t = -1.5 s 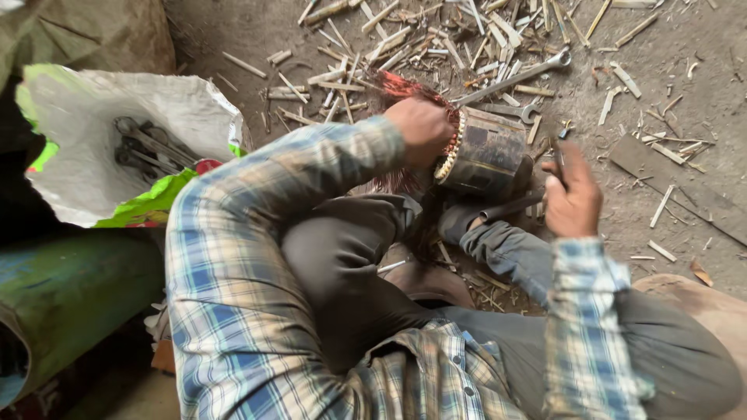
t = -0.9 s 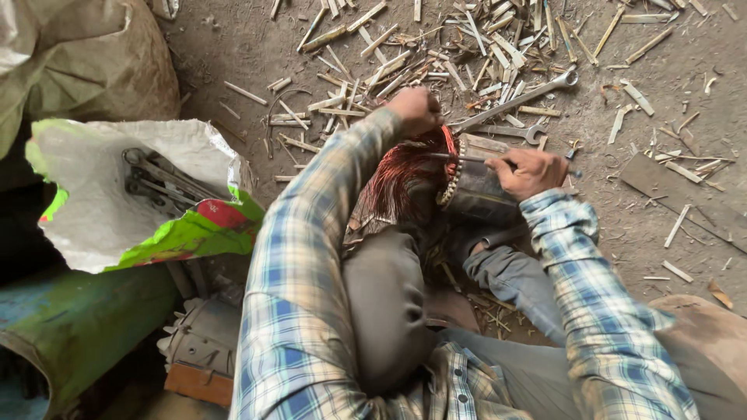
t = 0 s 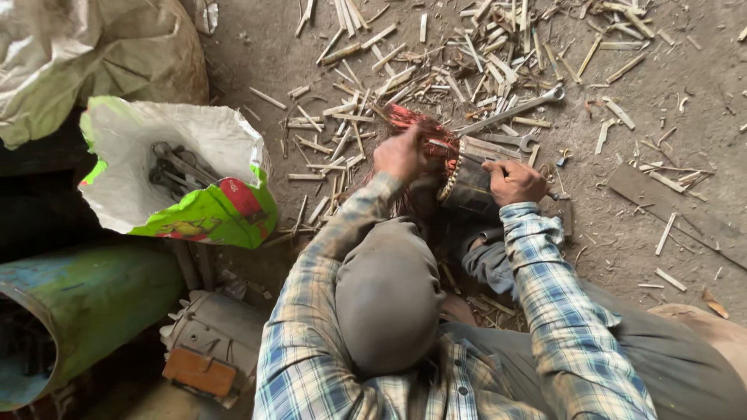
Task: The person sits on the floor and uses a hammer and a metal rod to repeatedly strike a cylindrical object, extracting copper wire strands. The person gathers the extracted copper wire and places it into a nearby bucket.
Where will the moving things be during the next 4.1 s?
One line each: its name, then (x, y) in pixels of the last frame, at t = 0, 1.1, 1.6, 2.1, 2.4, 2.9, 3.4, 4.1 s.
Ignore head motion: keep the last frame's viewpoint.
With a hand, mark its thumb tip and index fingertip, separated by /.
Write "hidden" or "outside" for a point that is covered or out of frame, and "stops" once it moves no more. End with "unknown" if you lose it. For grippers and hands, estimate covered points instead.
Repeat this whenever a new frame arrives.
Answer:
thin metal rod: (488, 165) (502, 143) (490, 128) (462, 133) (450, 122) (448, 112) (445, 103) (416, 86)
hammer with metal pipe handle: (553, 213) (553, 213) (553, 213) (553, 213) (553, 213) (541, 155) (571, 139) (566, 106)
left hand: (420, 145)/(419, 133) (468, 100)/(466, 101) (446, 97)/(436, 97) (456, 105)/(450, 106) (455, 102)/(433, 105) (451, 103)/(455, 107) (448, 100)/(446, 104) (431, 73)/(430, 81)
right hand: (484, 161)/(496, 166) (501, 141)/(508, 142) (499, 133)/(504, 134) (459, 146)/(460, 122) (442, 123)/(443, 108) (556, 135)/(578, 141) (568, 123)/(581, 120) (554, 99)/(584, 85)

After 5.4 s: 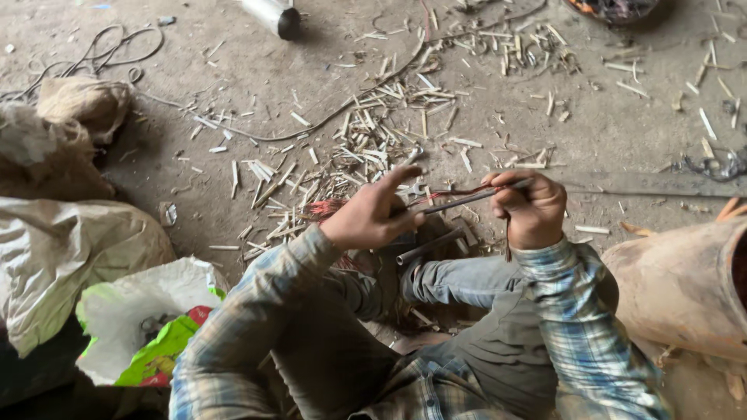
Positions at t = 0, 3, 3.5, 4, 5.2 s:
cylindrical motor stator with copper windings: (371, 243) (371, 243) (371, 243) (371, 243) (364, 174)
thin metal rod: (469, 198) hidden (500, 158) (439, 145) (445, 187)
thin copper wire strand: (469, 190) (539, 182) hidden hidden hidden
left hand: (418, 222)/(421, 172) (485, 169)/(488, 157) (421, 188)/(417, 183) (378, 223)/(373, 226) (390, 218)/(384, 206)
right hand: (497, 189)/(497, 183) (555, 209)/(555, 193) (541, 191)/(541, 188) (516, 214)/(516, 213) (491, 223)/(494, 213)

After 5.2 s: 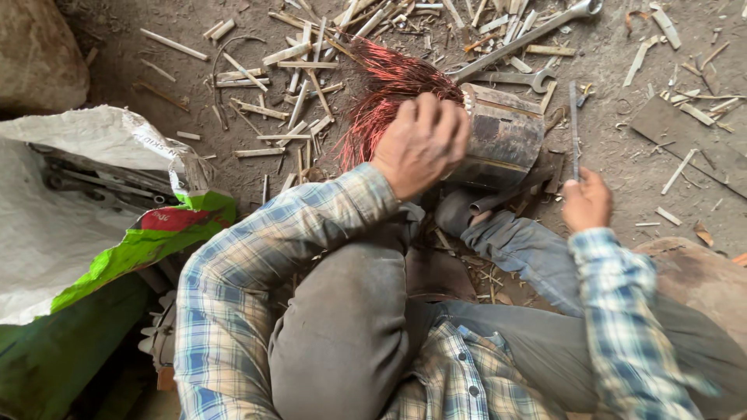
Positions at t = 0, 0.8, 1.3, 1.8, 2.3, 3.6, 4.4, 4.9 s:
cylindrical motor stator with copper windings: (496, 138) (495, 137) (496, 135) (487, 132) stops
thin metal rod: (574, 138) (570, 111) stops
left hand: (448, 137)/(448, 108) (468, 133)/(441, 117) (462, 127)/(448, 129) (446, 126)/(444, 119) outside (446, 114)/(431, 111) (453, 102)/(422, 111) (434, 95)/(421, 99)
right hand: (566, 174)/(577, 158) (530, 187)/(540, 162) (526, 128)/(547, 103) (498, 114)/(505, 95) (500, 113)/(506, 95) (492, 110)/(499, 96) (495, 113)/(502, 96) (498, 115)/(503, 96)

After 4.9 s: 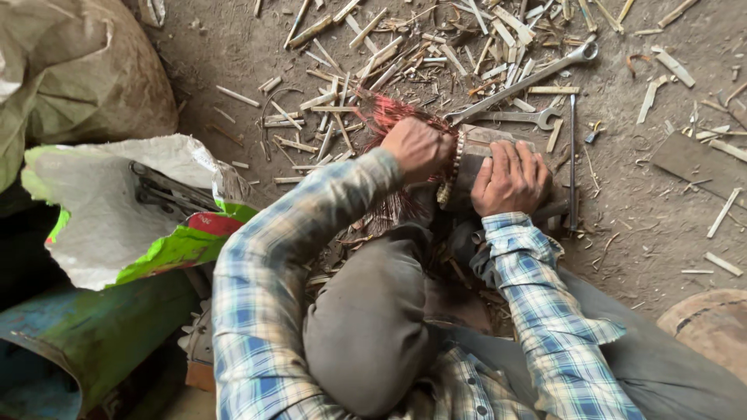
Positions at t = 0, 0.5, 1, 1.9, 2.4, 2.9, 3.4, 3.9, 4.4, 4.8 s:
cylindrical motor stator with copper windings: (482, 169) (495, 168) (505, 169) (487, 155) (556, 284) stops
bunch of copper wire strands: hidden hidden (428, 134) (19, 118) (640, 327) outside outside outside outside outside
left hand: (437, 139)/(426, 143) (447, 146)/(441, 142) (456, 147)/(448, 146) (48, 139)/(43, 153) (515, 303)/(499, 287) outside outside outside outside outside
right hand: (489, 156)/(496, 140) (501, 154)/(507, 139) (512, 156)/(516, 139) (495, 140)/(502, 126) (601, 393)/outside outside outside (739, 318)/outside outside (705, 260)/(726, 246)

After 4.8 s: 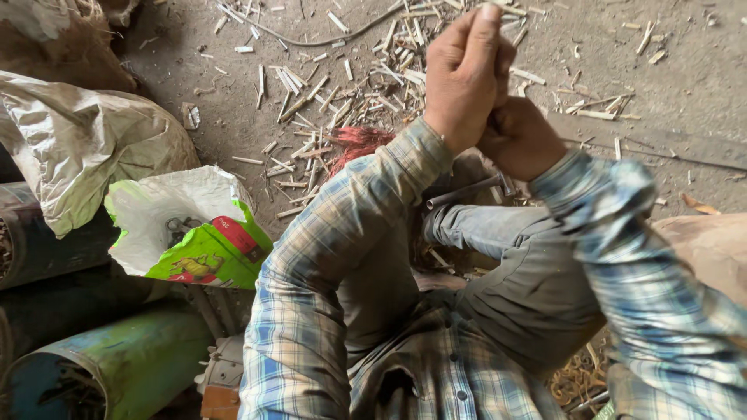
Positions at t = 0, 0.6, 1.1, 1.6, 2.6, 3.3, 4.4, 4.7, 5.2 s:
cylindrical motor stator with copper windings: (430, 179) (430, 179) (430, 179) (430, 179) (430, 179) (430, 179) (430, 179) (430, 179) (404, 123)
bunch of copper wire strands: (496, 111) (531, 70) (480, 151) (589, 145) hidden hidden hidden hidden hidden
left hand: (486, 13)/(499, 47) (506, 60)/(493, 37) (460, 154)/(450, 154) (599, 157)/(558, 201) (540, 178)/(564, 145) (356, 29)/(359, 32) (370, 128)/(372, 127) (388, 149)/(387, 145) (409, 138)/(393, 143)
right hand: (470, 126)/(477, 118) (526, 104)/(522, 125) (485, 157)/(486, 163) (577, 74)/(578, 69) outside (567, 176)/(578, 173) (446, 107)/(456, 98) (445, 98)/(447, 93) (516, 73)/(512, 77)

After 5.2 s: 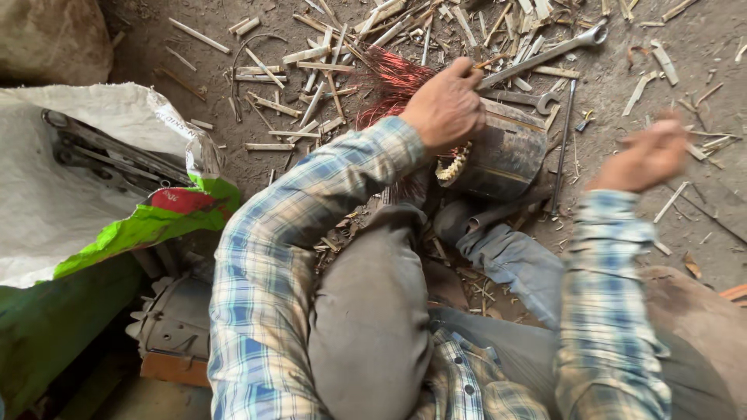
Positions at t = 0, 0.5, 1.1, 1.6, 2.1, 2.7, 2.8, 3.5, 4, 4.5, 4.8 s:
cylindrical motor stator with copper windings: (497, 149) (489, 145) (486, 149) (490, 135) (486, 139) (488, 142) (486, 142) (487, 139) (481, 138) stops
left hand: (469, 118)/(444, 116) (445, 131)/(427, 121) (426, 130)/(419, 130) (456, 171)/(456, 154) (421, 150)/(411, 152) (432, 164)/(425, 160) (432, 148)/(421, 145) (384, 117)/(371, 115) (399, 111)/(401, 97) (433, 157)/(433, 146) (435, 167)/(435, 149)
right hand: (673, 112)/(658, 107) (522, 131)/(518, 117) (508, 137)/(508, 130) (516, 113)/(513, 115) (517, 116)/(516, 117) (514, 120)/(514, 127) (515, 119)/(514, 126) (514, 117)/(515, 123) (508, 105)/(510, 114) stops

